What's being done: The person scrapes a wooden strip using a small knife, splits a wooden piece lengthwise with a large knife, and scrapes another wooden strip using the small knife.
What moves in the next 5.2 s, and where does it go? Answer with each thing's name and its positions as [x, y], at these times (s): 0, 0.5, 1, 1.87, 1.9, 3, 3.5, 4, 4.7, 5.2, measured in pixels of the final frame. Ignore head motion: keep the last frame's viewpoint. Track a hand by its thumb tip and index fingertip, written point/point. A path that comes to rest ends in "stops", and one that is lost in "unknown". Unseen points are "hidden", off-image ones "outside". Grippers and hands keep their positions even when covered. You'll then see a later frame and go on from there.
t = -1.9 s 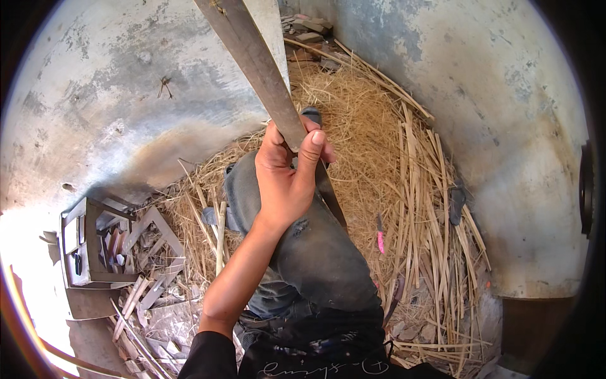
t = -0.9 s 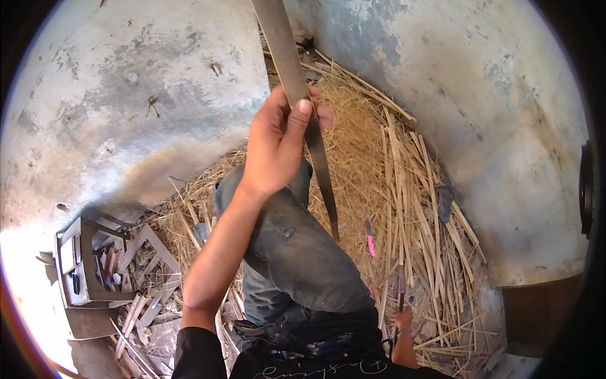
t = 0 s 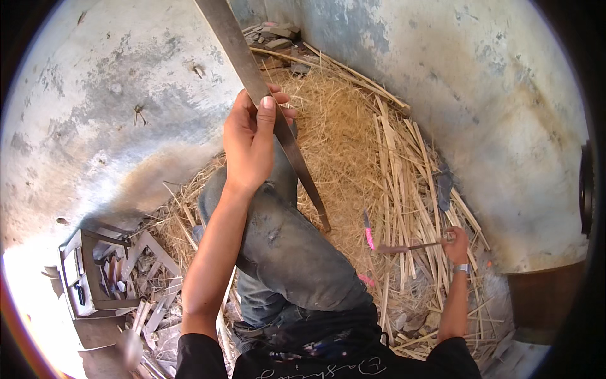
long bamboo strip: [269, 109] [272, 109] [316, 76] [327, 75] [327, 75] [336, 77] stops
large curved knife: [421, 245] [429, 265] [423, 267] [454, 53] [447, 52] [407, 46] [411, 40] [422, 53] [417, 52] [416, 59]
left hand: [272, 96]/[277, 88] [287, 110]/[291, 94] [324, 83]/[331, 65] [331, 78]/[333, 72] [331, 78]/[333, 72] [341, 81]/[340, 73] stops
right hand: [438, 240]/[447, 233] [410, 270]/[418, 279] [411, 271]/[408, 274] [490, 148]/[494, 75] [482, 146]/[487, 71] [435, 133]/[443, 55] [454, 128]/[447, 60] [470, 133]/[456, 67] [458, 133]/[452, 62] [453, 142]/[451, 70]

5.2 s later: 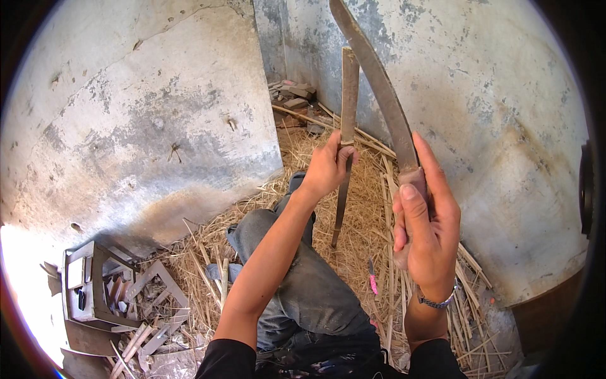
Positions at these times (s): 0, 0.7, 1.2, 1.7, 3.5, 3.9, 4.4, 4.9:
long bamboo strip: [347, 144] [339, 143] [349, 145] [370, 141] [392, 141] [401, 156] [388, 159] [362, 161]
large curved knife: [400, 133] [401, 121] [439, 115] [480, 103] [409, 134] [348, 109] [311, 104] [281, 136]
right hand: [413, 184]/[416, 141] [418, 158]/[407, 120] [468, 156]/[448, 109] [519, 130]/[495, 103] [449, 156]/[425, 142] unknown

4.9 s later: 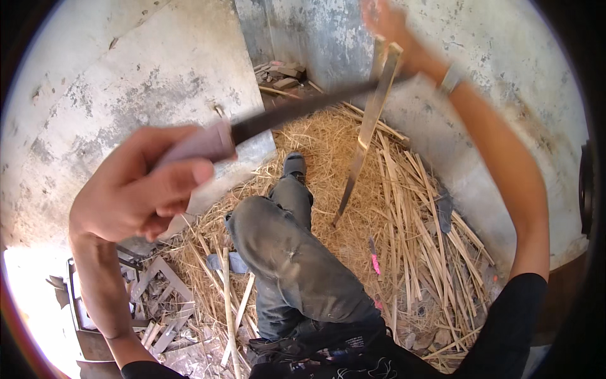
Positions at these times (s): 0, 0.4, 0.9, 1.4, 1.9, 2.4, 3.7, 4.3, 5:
long bamboo strip: [364, 144] [361, 123] [386, 81] [402, 105] [438, 98] [445, 73] [362, 114] [358, 118] [366, 115]
large curved knife: [270, 119] [331, 126] [448, 80] [444, 105] [478, 100] hidden [407, 125] [406, 127] [405, 130]
left hand: [216, 165]/[228, 164] [316, 183]/[311, 185] [357, 214]/[354, 189] [292, 211]/[291, 193] [266, 206]/[265, 186] [245, 198]/[245, 175] [346, 34]/[311, 6] [355, 33]/[345, 32] [370, 46]/[353, 42]
right hand: [379, 1]/outside [430, 53]/[432, 48] [476, 119]/[473, 131] [479, 138]/[479, 125] [502, 142]/[508, 127] [556, 116]/[554, 114] [428, 164]/[437, 161] [427, 155]/[446, 173] [415, 167]/[430, 181]

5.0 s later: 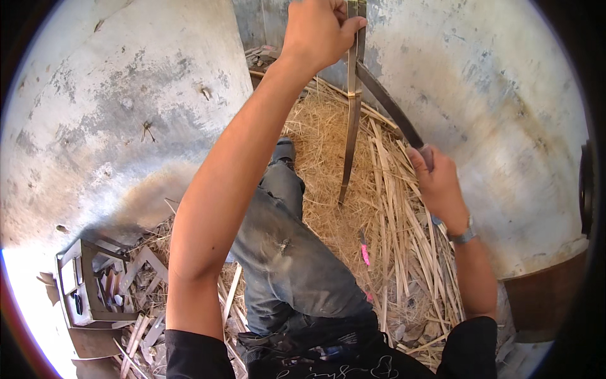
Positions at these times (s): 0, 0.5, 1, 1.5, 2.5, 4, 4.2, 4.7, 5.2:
long bamboo strip: [354, 97] [350, 107] [337, 111] [334, 118] [334, 114] [366, 124] [362, 117] [329, 101] [358, 113]
thin bamboo strip: hidden hidden hidden hidden [363, 98] [367, 102] [372, 90] [368, 83] [356, 111]
large curved knife: [396, 114] [366, 146] [362, 147] [350, 154] [355, 166] [349, 176] [354, 179] [352, 174] [349, 193]
left hand: [361, 23]/[342, 20] [349, 23]/[331, 28] [339, 33]/[315, 31] [334, 38]/[308, 33] [327, 44]/[309, 47] [383, 56]/[361, 56] [374, 47]/[351, 48] [314, 32]/[295, 34] [367, 35]/[337, 37]
right hand: [407, 153]/[422, 168] [366, 175]/[378, 185] [374, 177]/[387, 190] [363, 187]/[375, 198] [365, 190]/[371, 208] [350, 209]/[355, 219] [359, 204]/[365, 217] [358, 194]/[361, 209] [343, 209]/[347, 221]

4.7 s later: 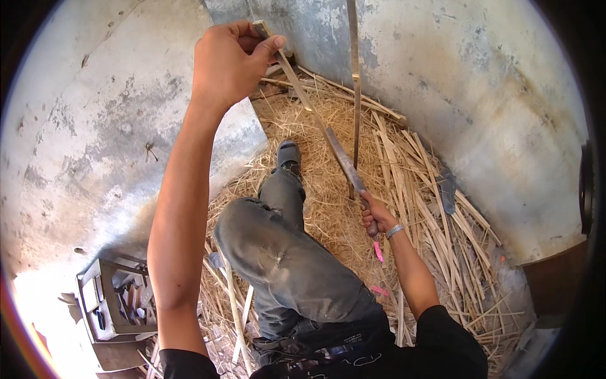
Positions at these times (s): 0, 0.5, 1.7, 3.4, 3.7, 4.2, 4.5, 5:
long bamboo strip: [309, 108] [336, 117] [314, 105] [277, 229] [302, 215] [302, 210] [318, 194] [316, 167]
thin bamboo strip: [356, 80] [348, 110] [413, 113] [409, 134] stops
large curved knife: [352, 174] [353, 194] [359, 208] [426, 260] [432, 257] stops
left hand: [280, 40]/[264, 45] [332, 34]/[302, 41] [293, 23]/[280, 30] [91, 300]/[106, 301] [149, 325]/[166, 327] [139, 328]/[139, 320] [233, 308]/[232, 300] [256, 301]/[265, 305]
right hand: [363, 192]/[367, 208] [350, 209]/[355, 220] [362, 221]/[362, 232] [412, 281]/[419, 284] [366, 227]/[360, 220] [318, 197]/[312, 184] [324, 190]/[317, 179] [374, 259]/[379, 255]

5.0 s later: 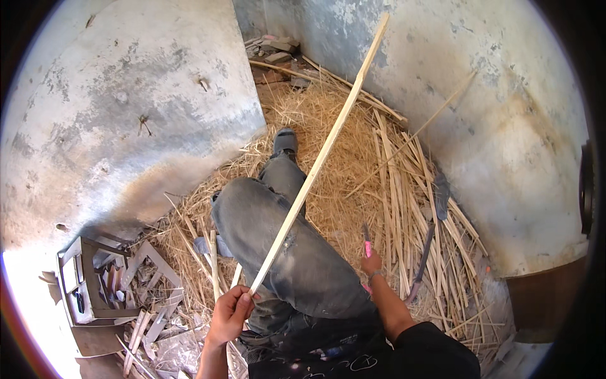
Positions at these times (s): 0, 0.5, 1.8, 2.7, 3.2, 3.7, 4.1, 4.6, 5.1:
long bamboo strip: [323, 156] [319, 153] [324, 185] [314, 162] [318, 152] stops
small pink-handled knife: [367, 243] [367, 243] [367, 243] [369, 241] [411, 221] [405, 193] [387, 179] [385, 170] [370, 200]
left hand: [248, 294]/[258, 299] [247, 297]/[254, 299] [242, 305]/[223, 279] [259, 297]/[264, 296] [270, 279]/[273, 280] stops
right hand: [363, 256]/[368, 252] [386, 259]/[395, 254] [399, 238]/[407, 234] [368, 255]/[372, 249] [406, 222]/[407, 219] [397, 197]/[394, 199] [389, 194]/[394, 192] [393, 177]/[388, 184] [374, 205]/[367, 206]

